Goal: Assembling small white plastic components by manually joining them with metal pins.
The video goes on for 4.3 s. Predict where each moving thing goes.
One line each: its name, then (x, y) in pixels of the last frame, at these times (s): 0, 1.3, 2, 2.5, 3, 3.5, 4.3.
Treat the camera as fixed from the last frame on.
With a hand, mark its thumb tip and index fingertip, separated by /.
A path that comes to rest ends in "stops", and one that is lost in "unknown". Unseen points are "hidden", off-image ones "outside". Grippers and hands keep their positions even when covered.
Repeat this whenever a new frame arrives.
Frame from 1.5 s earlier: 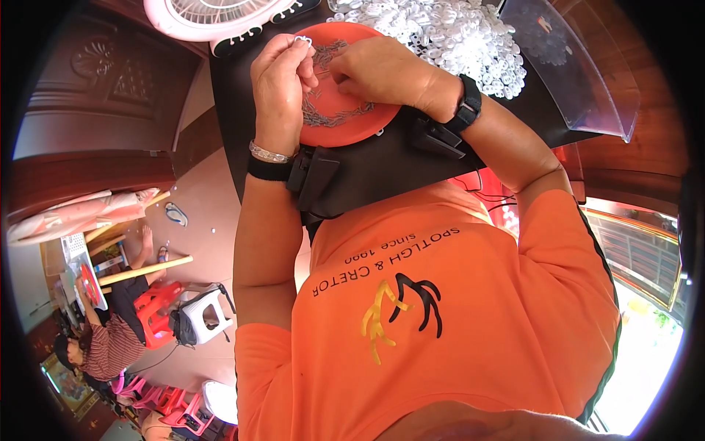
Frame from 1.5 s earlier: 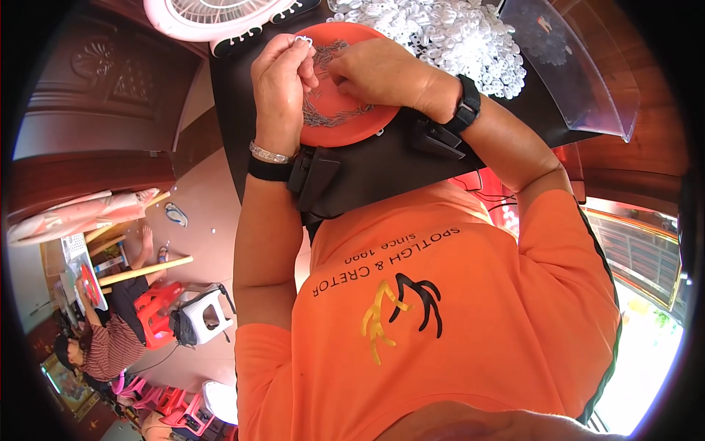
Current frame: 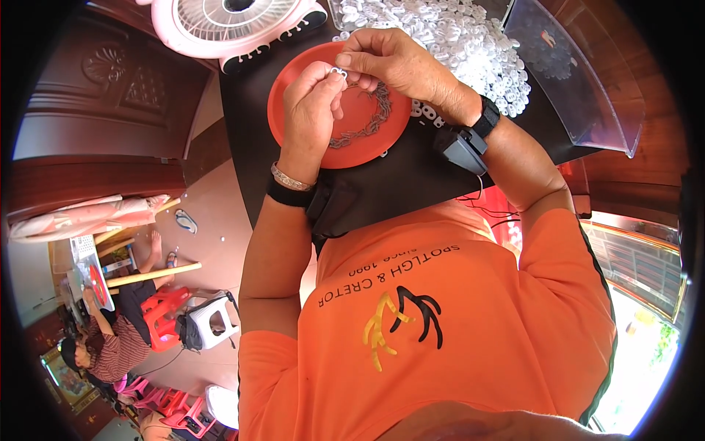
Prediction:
white two-hole plastic piece: (339, 73) hidden (321, 67) (325, 68) (334, 73) (331, 72) (339, 79)
small metal pin: (337, 67) hidden (322, 60) (326, 62) (335, 69) hidden hidden
right hand: (340, 59)/(345, 70) (414, 42)/(413, 37) (349, 68)/(335, 61) (345, 59)/(338, 61) (346, 57)/(339, 58) (340, 76)/(335, 68) (339, 93)/(330, 68)

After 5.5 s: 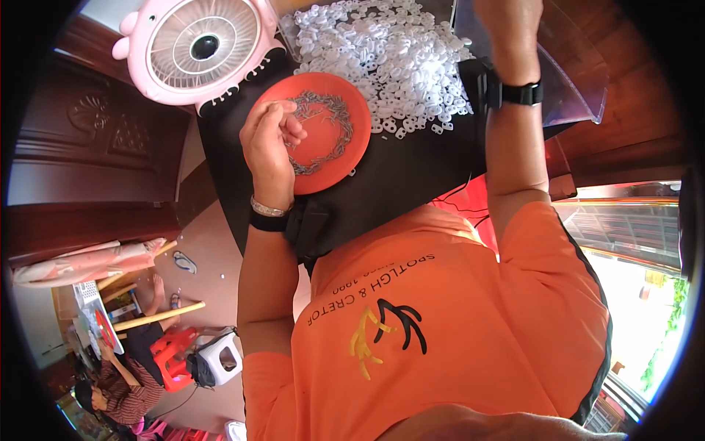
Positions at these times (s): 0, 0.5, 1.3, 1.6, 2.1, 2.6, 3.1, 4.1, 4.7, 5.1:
white two-hole plastic piece: hidden hidden hidden hidden (320, 65) (307, 105) (311, 104) (318, 102) stops
left hand: (272, 107)/(292, 107) (266, 104)/(285, 105) (264, 104)/(282, 107) (270, 103)/(286, 108) (284, 105)/(303, 106) (299, 107)/(315, 116) (273, 105)/(289, 110) unknown
right hand: outside (356, 128)/(346, 121) (320, 112)/(328, 103) (362, 38)/(364, 32) (326, 62)/(317, 61) (310, 100)/(298, 100) (326, 114)/(315, 111) (353, 35)/(345, 33) (349, 72)/(346, 63) (368, 53)/(365, 51)

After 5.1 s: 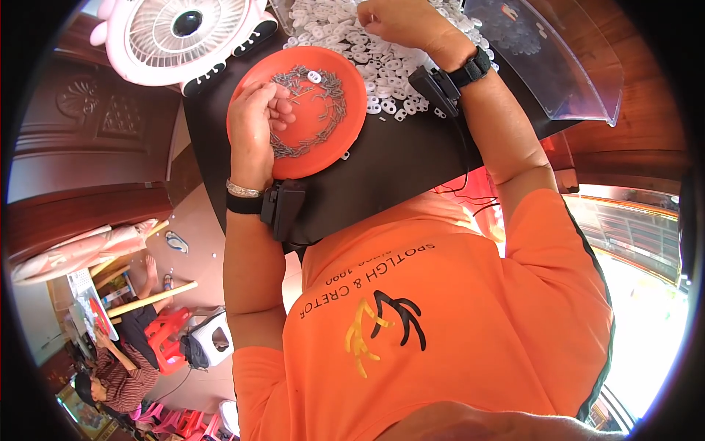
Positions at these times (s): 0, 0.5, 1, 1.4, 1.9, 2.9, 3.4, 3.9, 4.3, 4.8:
white two-hole plastic piece: hidden hidden (300, 82) (298, 87) (289, 81) (287, 87) (274, 81) (281, 81) (288, 81) (293, 85)
left hand: (268, 85)/(284, 92) (273, 86)/(291, 91) (283, 84)/(300, 90) (289, 88)/(303, 98) (288, 85)/(303, 96) (287, 89)/(300, 95) (268, 82)/(279, 94) unknown
right hand: (371, 26)/(368, 24) (336, 38)/(332, 29) (309, 81)/(295, 78) (304, 81)/(297, 76) (296, 79)/(296, 79) (303, 93)/(293, 85) (319, 95)/(312, 91) (309, 82)/(302, 75) (295, 75)/(290, 76) (293, 72)/(286, 72)

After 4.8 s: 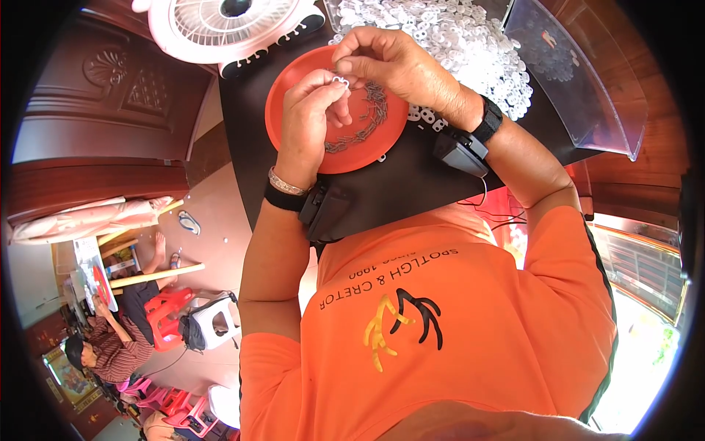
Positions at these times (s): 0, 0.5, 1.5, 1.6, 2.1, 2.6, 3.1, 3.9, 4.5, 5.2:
white two-hole plastic piece: (340, 82) (348, 82) (343, 80) (341, 78) (335, 78) (340, 81) (342, 84) (335, 79) (335, 78) (314, 72)
small metal pin: (342, 76) (346, 75) (337, 72) (337, 70) (339, 72) (341, 73) (343, 78) (336, 73) (335, 76) (316, 67)
left hand: (338, 83)/(348, 94) (340, 82)/(356, 88) (335, 81)/(354, 83) (333, 80)/(353, 81) (326, 79)/(343, 85) (337, 80)/(345, 94) (340, 83)/(345, 98) (332, 78)/(342, 90) (335, 80)/(343, 89) (311, 75)/(321, 83)
right hand: (342, 68)/(335, 67) (345, 65)/(327, 65) (346, 66)/(331, 66) (346, 66)/(331, 67) (354, 58)/(340, 53) (346, 69)/(337, 69) (347, 76)/(336, 74) (341, 67)/(343, 73) (339, 69)/(342, 75) (363, 79)/(354, 73)

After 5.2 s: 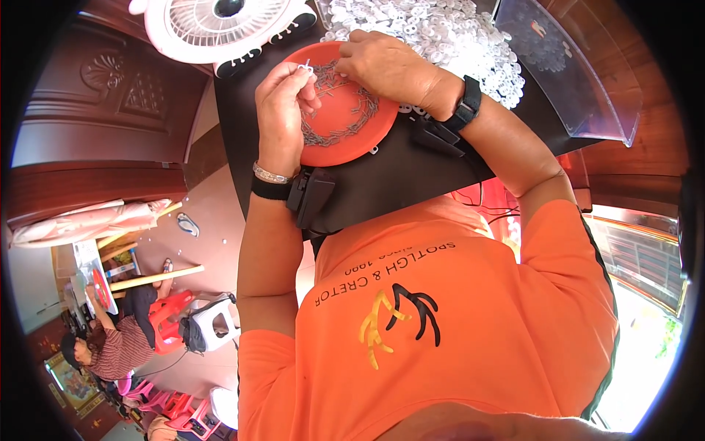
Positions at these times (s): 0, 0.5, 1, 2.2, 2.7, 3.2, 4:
white two-hole plastic piece: (305, 68) (311, 68) (315, 72) (323, 72) (323, 74) (319, 70) (326, 78)
small metal pin: (307, 63) (313, 61) hidden (323, 68) (324, 70) hidden hidden
left hand: (302, 71)/(312, 79) (302, 69)/(317, 75) (308, 70)/(320, 76) (319, 74)/(328, 84) (320, 76)/(330, 84) (316, 75)/(327, 80) (312, 71)/(331, 75)
right hand: (355, 75)/(346, 69) (332, 73)/(316, 69) (332, 74)/(316, 63) (336, 53)/(330, 54) (333, 58)/(329, 58) (330, 75)/(324, 66) (327, 92)/(318, 66)

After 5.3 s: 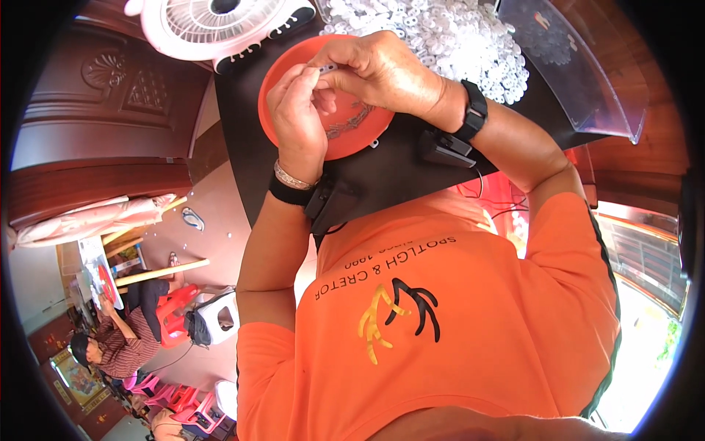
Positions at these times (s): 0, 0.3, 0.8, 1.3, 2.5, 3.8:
white two-hole plastic piece: hidden hidden hidden hidden (489, 128) (363, 70)
left hand: (308, 68)/(329, 76) (306, 67)/(325, 78) (285, 62)/(307, 72) (289, 65)/(312, 75) (293, 67)/(315, 75) (341, 72)/(355, 79)
right hand: (323, 83)/(317, 66) (331, 67)/(327, 47) outside (503, 50)/(499, 35) (492, 134)/(493, 121) (366, 65)/(364, 63)

